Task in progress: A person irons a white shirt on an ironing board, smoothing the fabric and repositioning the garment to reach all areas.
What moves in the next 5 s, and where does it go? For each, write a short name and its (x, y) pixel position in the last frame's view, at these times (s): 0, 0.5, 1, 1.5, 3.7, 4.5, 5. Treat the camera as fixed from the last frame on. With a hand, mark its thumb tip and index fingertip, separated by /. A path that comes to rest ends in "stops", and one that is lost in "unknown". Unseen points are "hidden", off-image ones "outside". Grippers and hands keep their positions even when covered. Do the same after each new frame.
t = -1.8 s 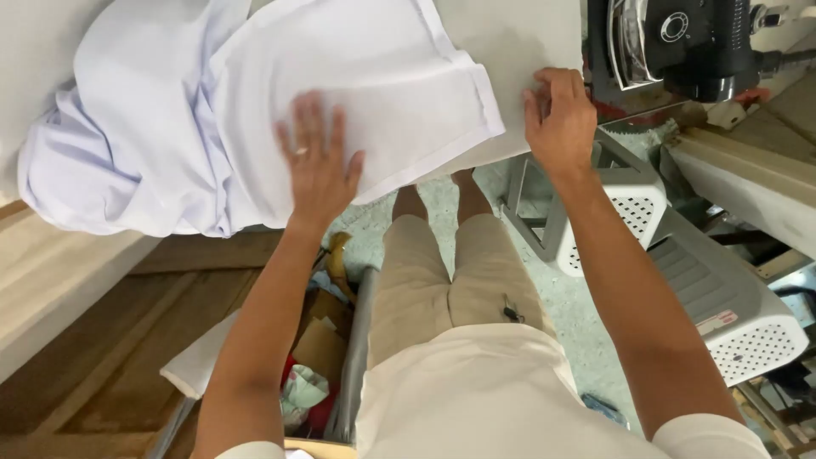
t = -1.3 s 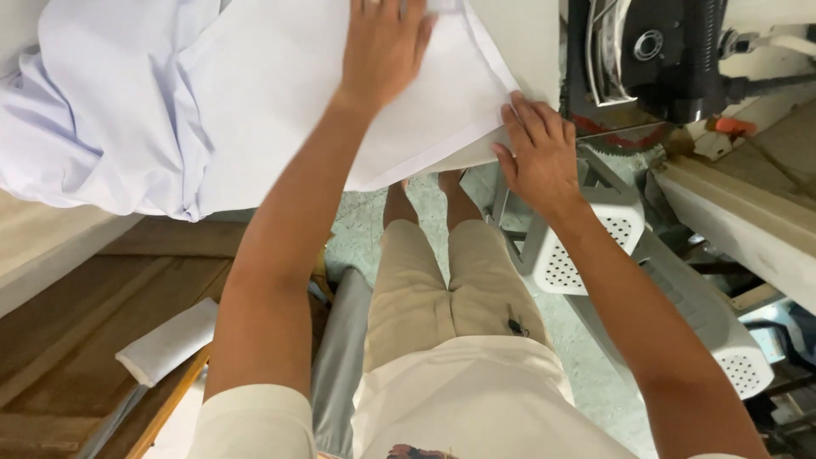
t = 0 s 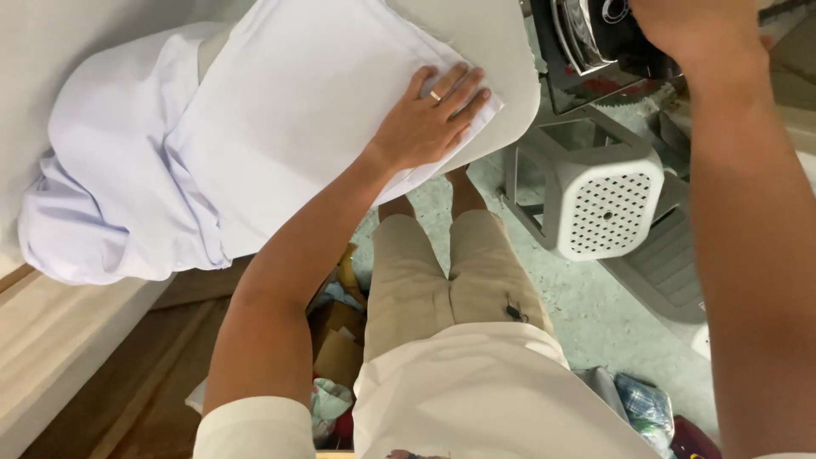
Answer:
white shirt: (249, 147) (248, 143) (246, 132) (231, 125) hidden (211, 173) (199, 166)
black and silver steam iron: (630, 23) (650, 51) (498, 166) (494, 111) (495, 79) (450, 89) (434, 6)
left hand: (468, 124)/(485, 89) (467, 119)/(482, 88) (440, 90)/(484, 70) (367, 25)/outside unknown

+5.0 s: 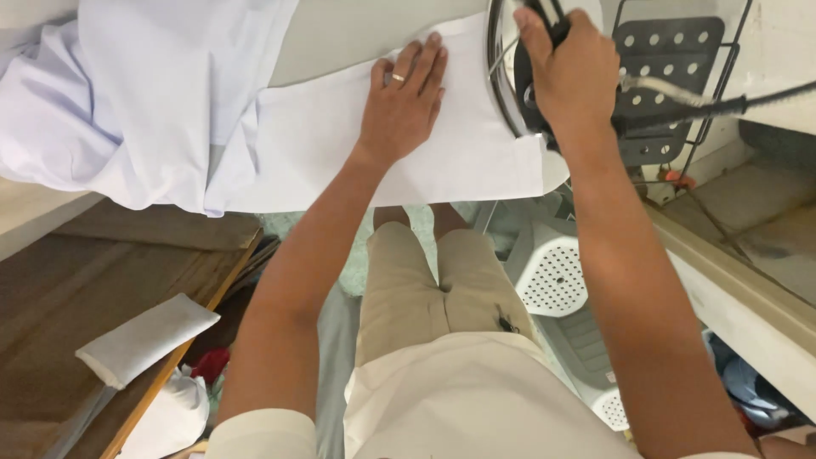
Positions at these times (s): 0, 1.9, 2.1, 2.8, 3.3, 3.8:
white shirt: (242, 115) (229, 145) (241, 137) (236, 133) (251, 147) (229, 147)
black and silver steam iron: (529, 70) (488, 53) (561, 100) (671, 116) (670, 125) (401, 85)
left hand: (442, 88)/(444, 51) (377, 128)/(355, 84) (427, 112)/(423, 70) (308, 141)/(295, 111) (394, 112)/(375, 73) (326, 131)/(308, 96)
right hand: (524, 26)/(559, 34) (513, 9)/outside (559, 65)/(593, 86) (705, 39)/(702, 81) (731, 59)/(716, 106) (375, 118)/(423, 79)

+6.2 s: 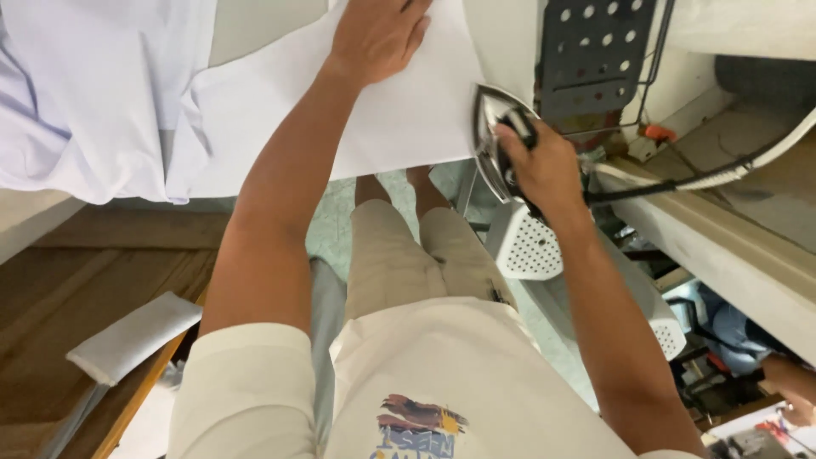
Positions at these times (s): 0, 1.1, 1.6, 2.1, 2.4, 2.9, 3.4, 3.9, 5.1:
white shirt: (204, 108) (158, 130) (188, 45) (4, 60) (237, 86) (209, 117) (200, 126) (308, 130) (390, 120)
black and silver steam iron: (507, 147) (569, 69) (569, 69) (569, 69) (569, 69) (569, 69) (569, 69) (597, 55) (515, 118)
left hand: (429, 25)/outside (258, 92)/(243, 72) (184, 173)/(152, 158) outside outside (37, 242)/(23, 214) (314, 187)/(307, 159) (455, 128)/(460, 104) (455, 153)/(458, 135)
right hand: (504, 129)/(540, 123) (468, 4)/outside unknown

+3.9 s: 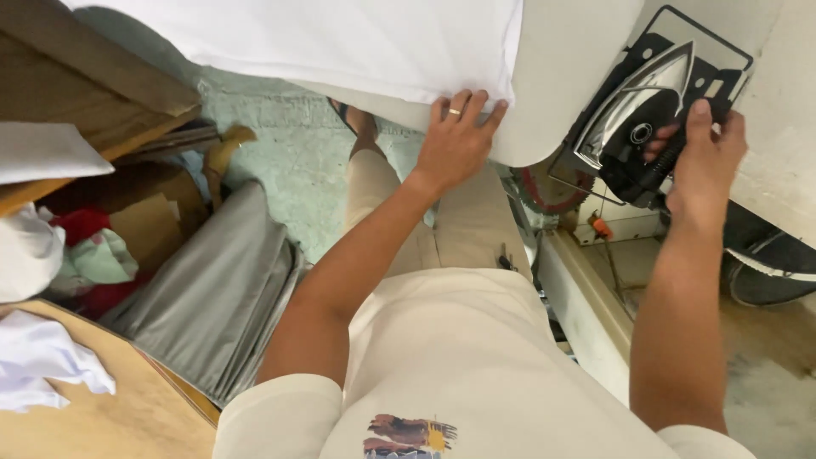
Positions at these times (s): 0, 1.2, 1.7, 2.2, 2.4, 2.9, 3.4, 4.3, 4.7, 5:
white shirt: (344, 38) (429, 79) (409, 70) (391, 69) (386, 68) (391, 76) (381, 79) stops
black and silver steam iron: (644, 128) (596, 134) stops
left hand: (483, 123)/(502, 103) (471, 146)/(483, 131) (479, 112)/(481, 95) (500, 88)/(501, 89) (501, 79)/(502, 80) (503, 101)/(502, 100) (505, 100)/(505, 93) (509, 95)/(512, 92) (507, 97)/(504, 99) (510, 96)/(504, 97)
right hand: (705, 103)/(699, 111) (505, 133)/(499, 115) (513, 83)/(509, 85) (508, 92)/(514, 88) (523, 66)/(524, 64) (516, 88)/(522, 87) (540, 53)/(544, 62) (523, 88)/(524, 82) (536, 83)/(546, 88) (521, 94)/(529, 81)

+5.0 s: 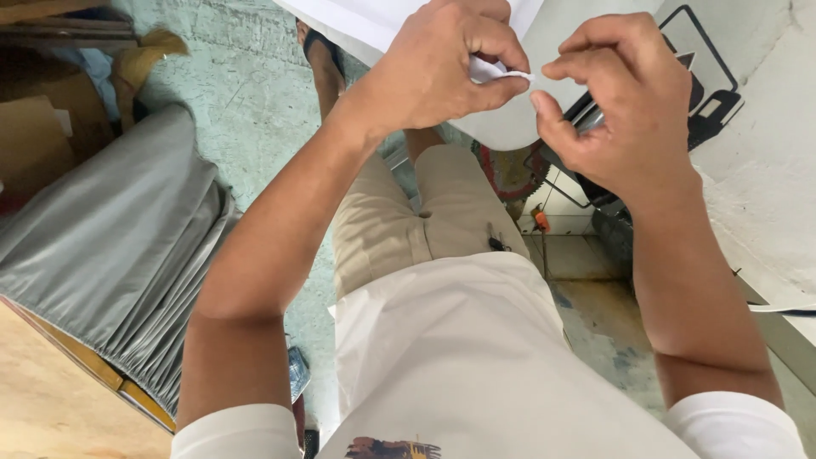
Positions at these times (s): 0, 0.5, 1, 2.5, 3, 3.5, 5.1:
white shirt: (376, 19) (387, 21) outside (427, 5) (450, 20) (376, 9) (398, 24)
black and silver steam iron: (599, 140) (599, 140) (599, 140) (599, 140) (599, 140) (599, 140) (487, 65)
left hand: (526, 82)/(520, 83) (505, 79)/(494, 81) (481, 96)/(496, 63) (487, 97)/(502, 51) (407, 73)/(430, 59) outside/(332, 5) (465, 163)/(468, 129)
right hand: (538, 84)/(553, 70) (590, 89)/(584, 89) (572, 145)/(572, 149) unknown

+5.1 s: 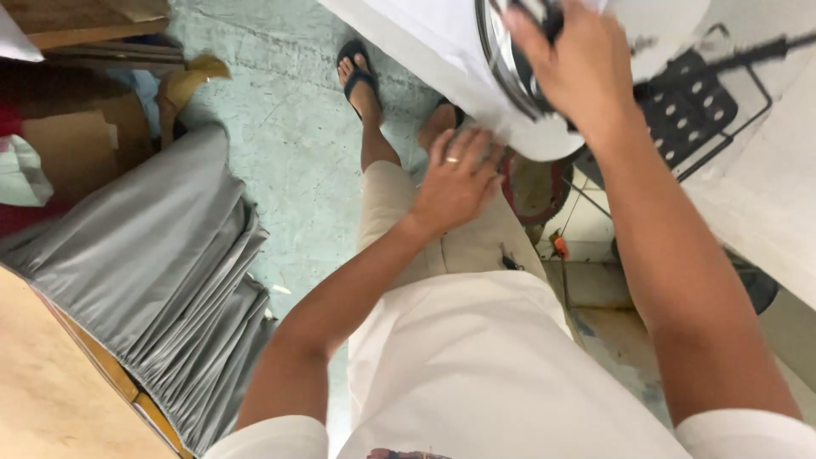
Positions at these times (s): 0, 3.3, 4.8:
white shirt: (440, 32) outside outside
black and silver steam iron: (535, 57) (590, 32) (597, 49)
left hand: (498, 168)/(502, 133) outside outside
right hand: (513, 35)/(553, 55) outside/(615, 50) outside/(664, 37)

